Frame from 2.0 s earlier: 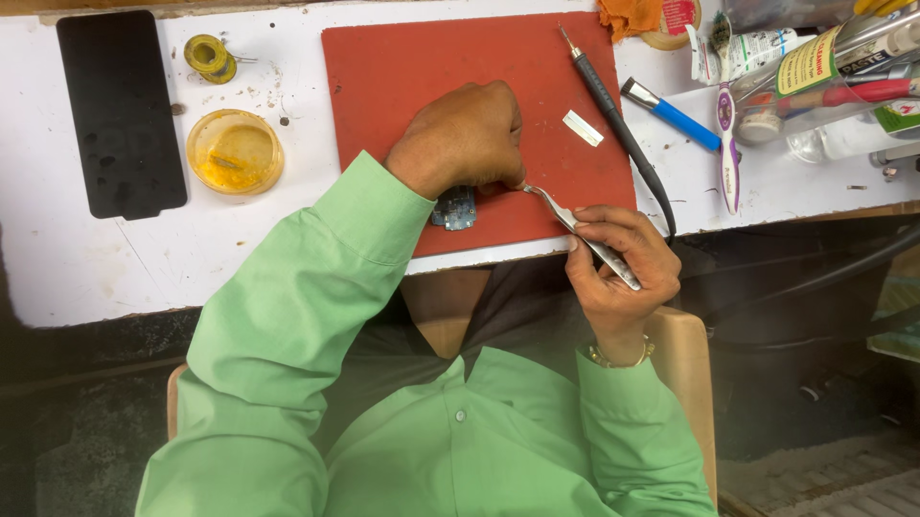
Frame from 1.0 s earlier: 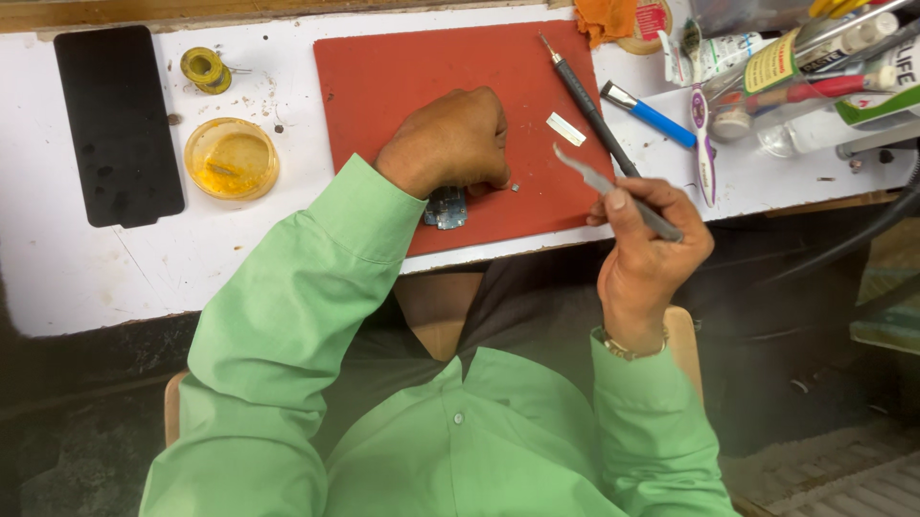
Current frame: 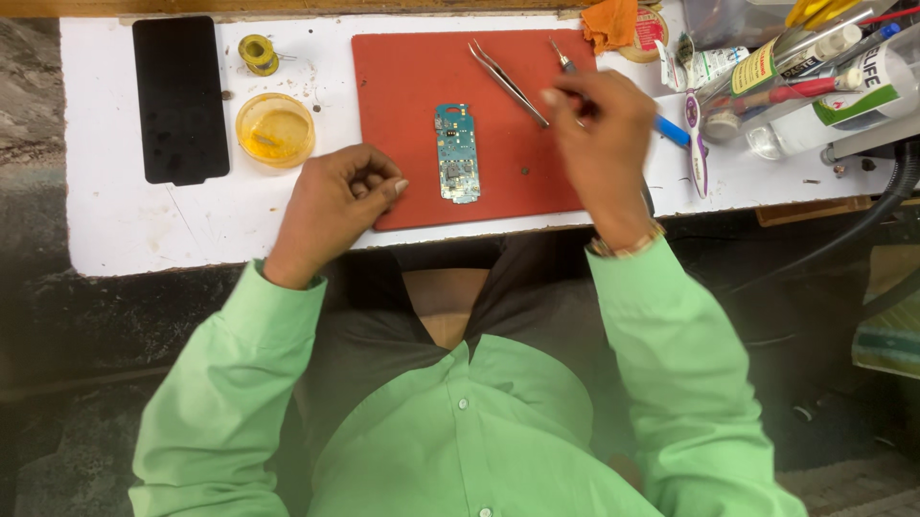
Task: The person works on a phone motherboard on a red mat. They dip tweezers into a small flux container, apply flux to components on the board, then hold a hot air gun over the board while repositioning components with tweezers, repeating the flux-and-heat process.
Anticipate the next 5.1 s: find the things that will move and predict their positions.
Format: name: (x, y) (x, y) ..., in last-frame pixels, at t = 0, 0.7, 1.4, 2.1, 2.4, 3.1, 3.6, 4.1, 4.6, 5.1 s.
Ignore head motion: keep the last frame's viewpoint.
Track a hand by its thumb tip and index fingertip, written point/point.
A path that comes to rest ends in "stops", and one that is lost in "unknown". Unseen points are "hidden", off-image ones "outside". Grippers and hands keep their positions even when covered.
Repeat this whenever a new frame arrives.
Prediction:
left hand: (400, 184)/(396, 182) (429, 111)/(420, 109) (435, 168)/(426, 166) (386, 181)/(374, 176) (380, 187)/(370, 187) (377, 228)/(354, 197) (393, 212)/(376, 168) (379, 220)/(360, 182) (389, 230)/(367, 192) (351, 185)/(348, 163)
right hand: (548, 95)/(558, 86) (630, 147)/(639, 136) (555, 154)/(559, 151) (499, 167)/(503, 164) (481, 182)/(488, 183) (463, 246)/(465, 237) (439, 231)/(443, 224) (420, 246)/(427, 238) (433, 251)/(438, 243) (442, 220)/(443, 213)

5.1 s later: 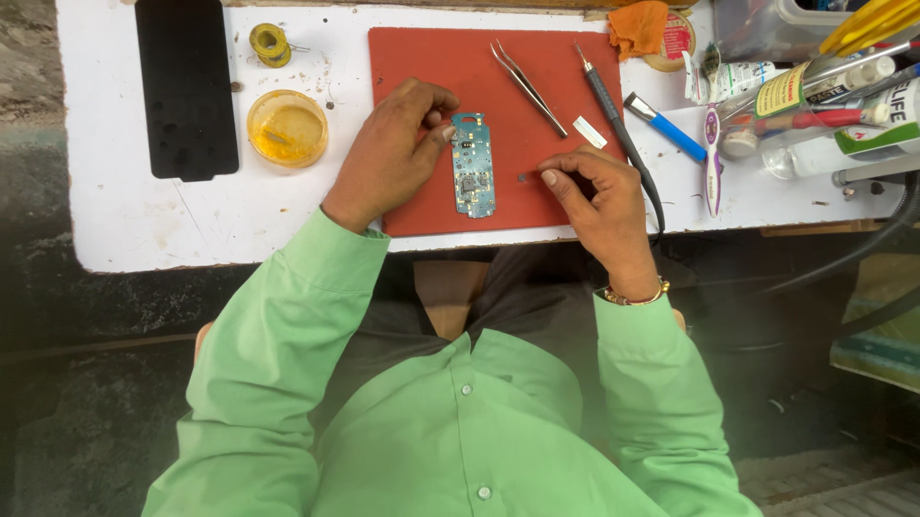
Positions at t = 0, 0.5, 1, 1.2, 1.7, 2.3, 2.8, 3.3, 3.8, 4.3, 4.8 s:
curved metal tweezers: (529, 89) (529, 89) (529, 89) (554, 40) (721, 18) (671, 49) stops
black soldering iron: (607, 102) (607, 102) (607, 102) (607, 102) (607, 102) outside outside outside outside outside outside
left hand: (448, 132)/(449, 108) outside (469, 44)/(477, 5) (480, 50)/(490, 11) (538, 33)/outside (620, 35)/(634, 4) (619, 75)/(629, 55) (538, 143)/(542, 131) (577, 131)/(582, 118) (597, 125)/(602, 111) (605, 109)/(607, 96)
right hand: (546, 174)/(546, 167) outside outside outside outside (859, 35)/(870, 21) outside outside outside outside outside

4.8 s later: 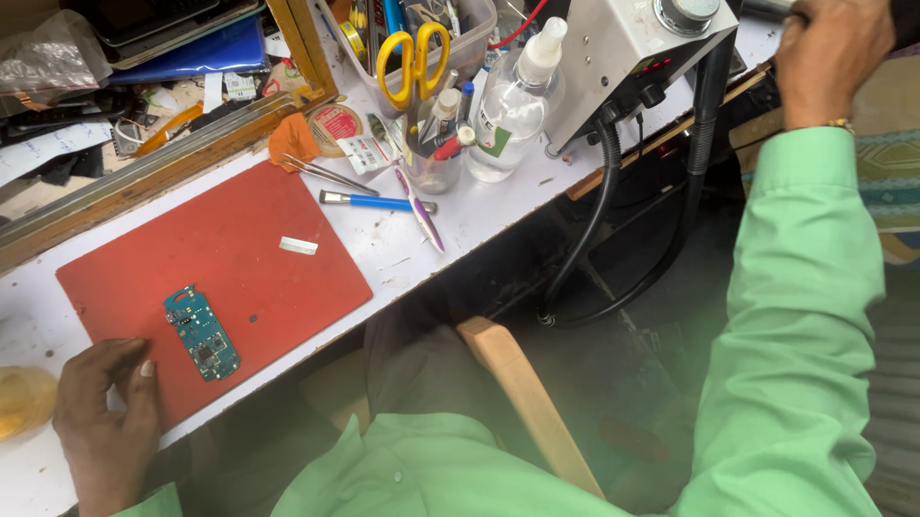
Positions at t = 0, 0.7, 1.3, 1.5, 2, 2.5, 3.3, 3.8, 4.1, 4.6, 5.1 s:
black control knob: (653, 95) (653, 95) (649, 104) (645, 105) (660, 105) (668, 104) (664, 100) (666, 101) (674, 101) stops
left hand: (146, 368)/(138, 357) (141, 379)/(133, 363) (128, 385)/(118, 374) (127, 383)/(118, 371) (141, 387)/(131, 374) (151, 385)/(140, 372) stops
right hand: (805, 27)/(803, 9) (682, 100)/(689, 95) (611, 138)/(634, 119) (654, 139)/(667, 125) (655, 118)/(676, 105) (663, 115)/(682, 106) (657, 108)/(675, 97) (657, 110)/(677, 98) (664, 110)/(686, 99) stops

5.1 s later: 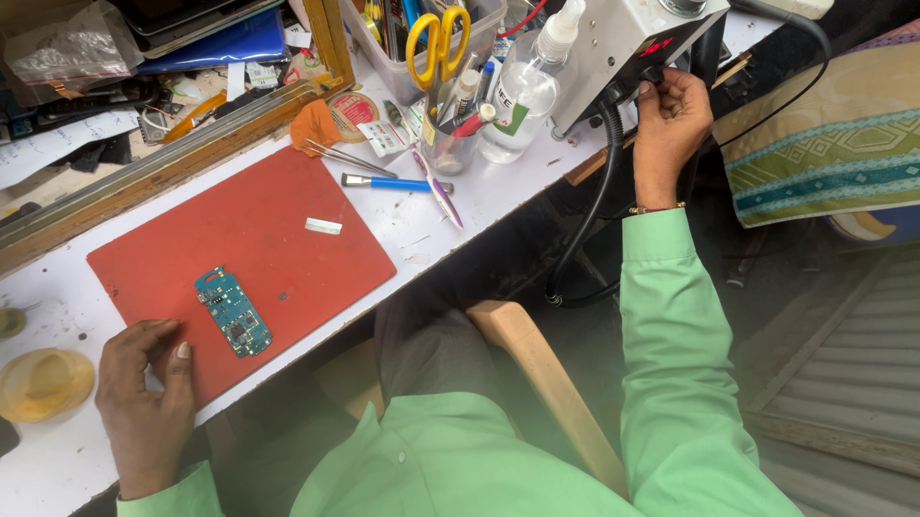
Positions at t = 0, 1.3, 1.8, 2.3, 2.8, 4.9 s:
black hot air gun with hose: (707, 49) (707, 49) (707, 49) (707, 49) (737, 80) hidden
black control knob: (653, 73) (677, 85) (684, 92) (680, 89) (698, 117) (698, 117)
left hand: (185, 347)/(174, 335) (213, 358)/(201, 343) (224, 366)/(214, 351) (222, 364)/(211, 350) (241, 383)/(230, 369) unknown
right hand: (644, 82)/(661, 72) (694, 93)/(717, 79) (685, 101)/(696, 91) (687, 98)/(701, 90) (729, 103)/(764, 79) outside

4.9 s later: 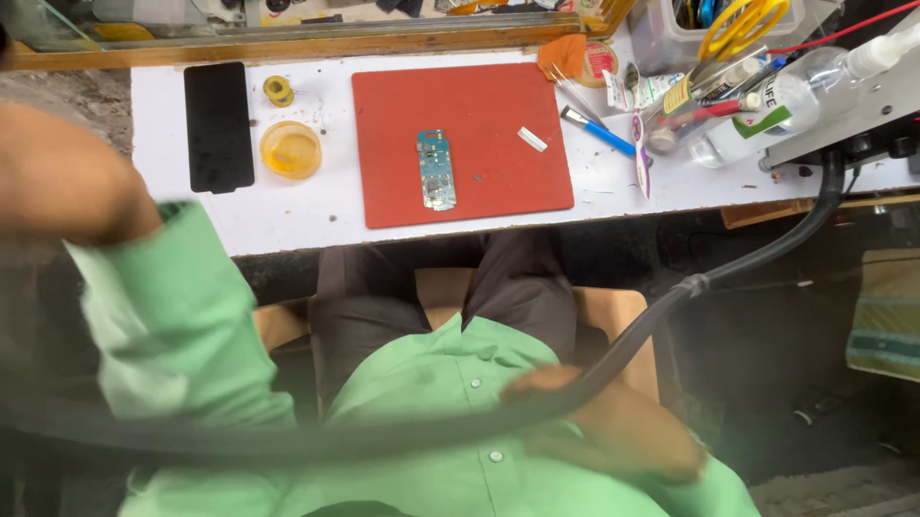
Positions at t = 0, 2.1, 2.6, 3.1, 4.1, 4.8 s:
curved metal tweezers: (613, 37) (613, 37) (576, 113) (583, 107) (756, 359) (380, 160)
black hot air gun with hose: hidden (296, 181) (316, 202) (324, 166) (302, 165) (196, 252)
left hand: (119, 85)/(92, 22) (212, 264)/(283, 212) (237, 273)/(316, 238) (251, 248)/(334, 212) (324, 210)/(321, 224) (220, 326)/(222, 308)

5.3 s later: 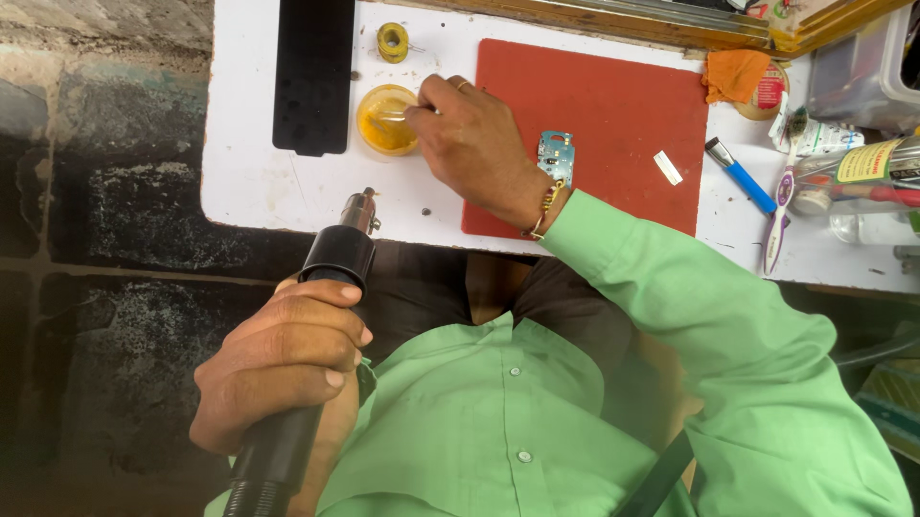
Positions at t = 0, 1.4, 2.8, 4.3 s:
curved metal tweezers: (417, 116) (568, 203) (758, 228) (658, 208)
black hot air gun with hose: (310, 342) (385, 348) (486, 302) (507, 238)
left hand: (335, 354)/(323, 368) (429, 347)/(407, 360) (462, 379)/(497, 325) (545, 266)/(519, 252)
right hand: (427, 128)/(420, 124) (582, 205)/(575, 191) (749, 269)/(737, 247) (650, 206)/(664, 194)

